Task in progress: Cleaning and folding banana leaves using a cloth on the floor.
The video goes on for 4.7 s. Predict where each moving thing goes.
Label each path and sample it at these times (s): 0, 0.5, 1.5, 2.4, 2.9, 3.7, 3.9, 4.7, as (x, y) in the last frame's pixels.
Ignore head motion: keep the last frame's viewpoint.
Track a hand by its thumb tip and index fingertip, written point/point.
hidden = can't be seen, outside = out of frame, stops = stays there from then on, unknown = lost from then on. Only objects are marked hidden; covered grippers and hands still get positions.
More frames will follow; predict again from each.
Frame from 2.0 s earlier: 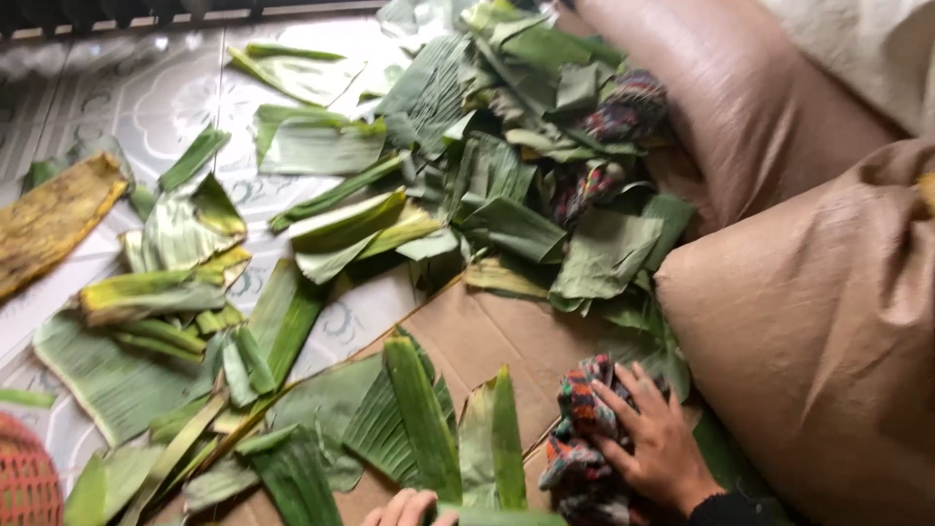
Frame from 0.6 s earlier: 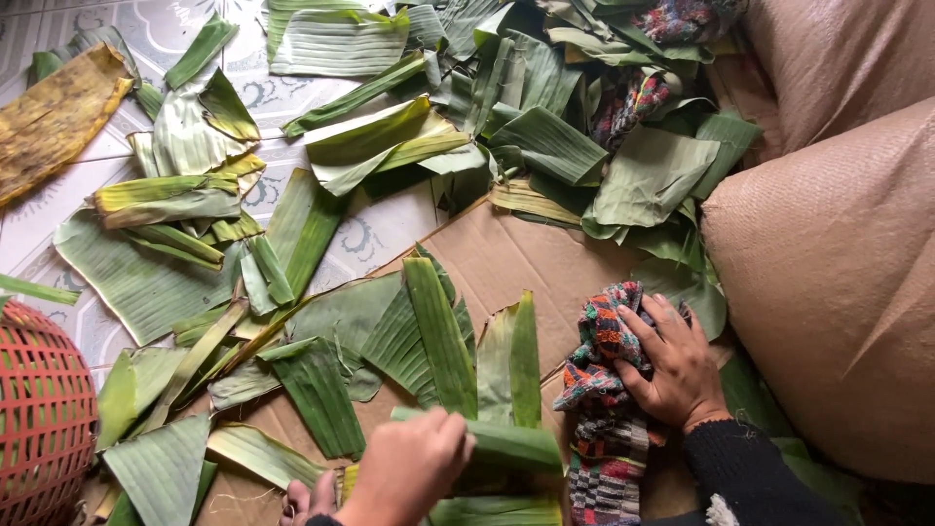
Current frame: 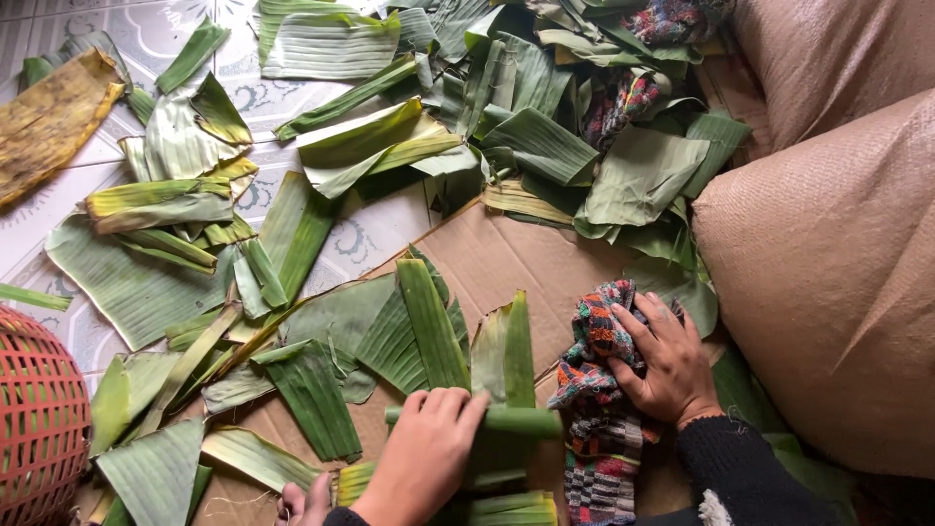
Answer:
green banana leaf piece: (485, 427) (461, 420) (434, 342) (449, 349) (445, 349) (497, 379) (502, 384) (506, 397)
left hand: (463, 431)/(480, 394) (448, 397)/(505, 355) (415, 421)/(388, 348) (411, 396)/(415, 341) (422, 400)/(395, 347) (444, 391)/(435, 384) (442, 398)/(433, 399) (450, 419)/(432, 432)

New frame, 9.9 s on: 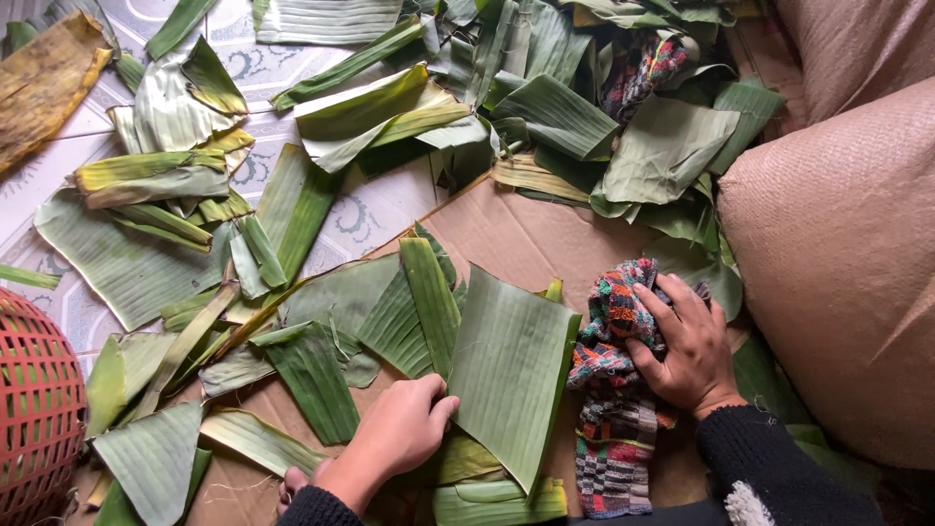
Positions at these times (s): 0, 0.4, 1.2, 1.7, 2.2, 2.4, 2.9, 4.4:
multicolored knitted cloth: (615, 377) (617, 376) (615, 375) (617, 376) (616, 376) (616, 375) (618, 375) (557, 386)
green banana leaf piece: (511, 373) (513, 373) (512, 373) (513, 372) (512, 373) (512, 372) (514, 372) (478, 376)
left hand: (454, 398)/(432, 417) (458, 400)/(433, 416) (459, 400)/(434, 415) (460, 401)/(436, 414) (459, 401)/(435, 415) (459, 400)/(436, 415) (459, 402)/(437, 414) (432, 374)/(423, 394)
right hand: (631, 344)/(638, 288) (630, 343)/(638, 289) (630, 342)/(638, 289) (631, 342)/(638, 290) (631, 343)/(638, 289) (631, 342)/(639, 290) (632, 343)/(639, 289) (497, 404)/(481, 376)

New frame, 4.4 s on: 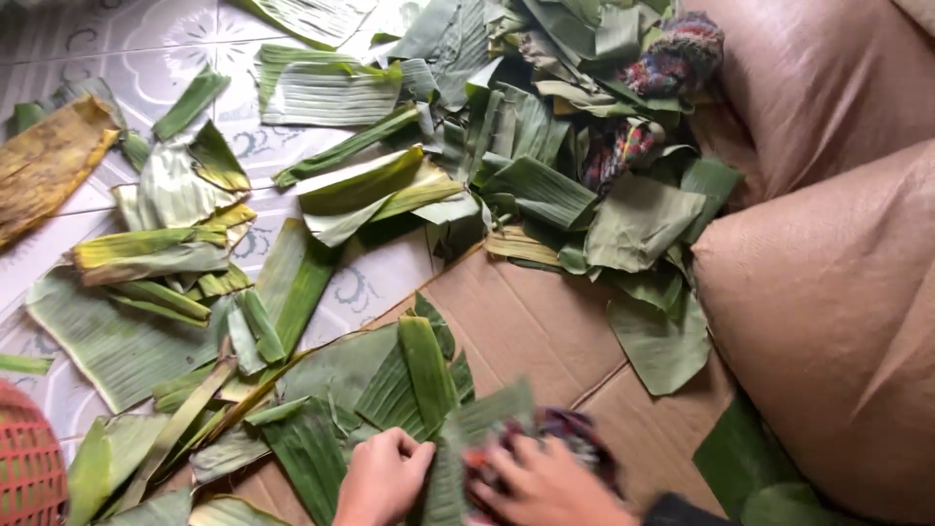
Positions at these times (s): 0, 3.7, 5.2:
multicolored knitted cloth: (555, 456) (661, 358) (635, 368)
yellow-edged banana leaf piece: hidden (473, 317) (500, 341)
large pale banana leaf with folded corner: hidden (519, 242) (441, 293)
left hand: (428, 446)/(419, 468) (453, 343)/(456, 350) (463, 349)/(487, 309)
right hand: (496, 478)/(479, 448) (611, 375)/(610, 345) (610, 384)/(612, 346)

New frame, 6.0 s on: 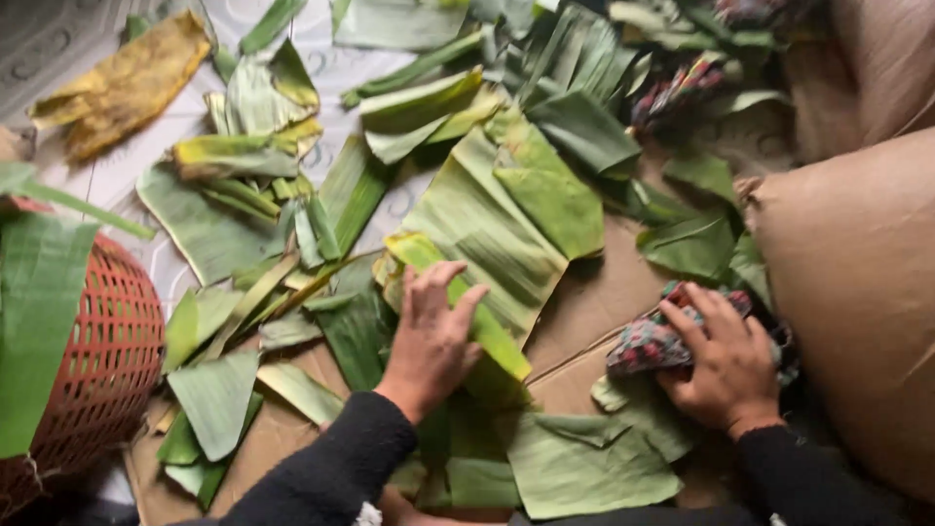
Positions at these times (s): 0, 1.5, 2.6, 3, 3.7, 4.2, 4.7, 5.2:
multicolored knitted cloth: (687, 336) (682, 338) (538, 347) (685, 348) (676, 325) (687, 328) stops
yellow-edged banana leaf piece: (465, 314) (499, 335) (524, 295) (432, 229) (510, 319) (528, 313) (521, 329) (524, 342)
left hand: (471, 336)/(484, 285) (455, 394)/(416, 420) (452, 378)/(451, 388) (440, 321)/(435, 311) (442, 419)/(485, 394) (487, 369)/(456, 356) (457, 351)/(443, 333) (449, 369)/(438, 370)
right hand: (660, 375)/(665, 304) (664, 375)/(668, 308) (501, 340)/(496, 325) (673, 387)/(652, 309) (657, 348)/(668, 291) (655, 340)/(675, 290) stops

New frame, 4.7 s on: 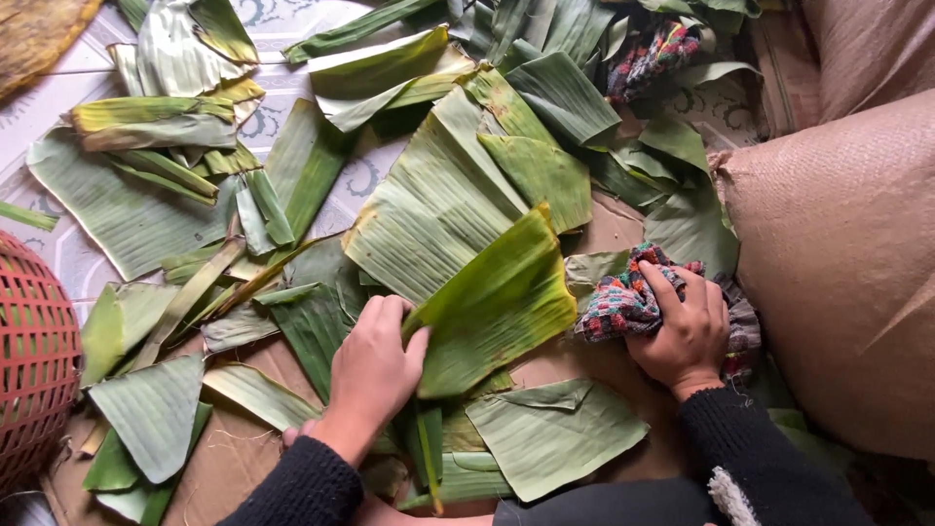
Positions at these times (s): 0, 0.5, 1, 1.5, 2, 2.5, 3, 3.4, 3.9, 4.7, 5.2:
yellow-edged banana leaf piece: (494, 310) (498, 323) (511, 317) (521, 326) (515, 297) (519, 306) (515, 294) (514, 293) (512, 294) (519, 298) (503, 280)
left hand: (428, 337)/(411, 318) (420, 356)/(408, 358) (421, 315)/(432, 324) (448, 350)/(432, 319) (431, 326)/(428, 332) (445, 354)/(437, 376) (447, 347)/(436, 370) (441, 340)/(428, 371) (436, 317)/(431, 365) (448, 341)/(441, 363) (432, 335)/(436, 355)

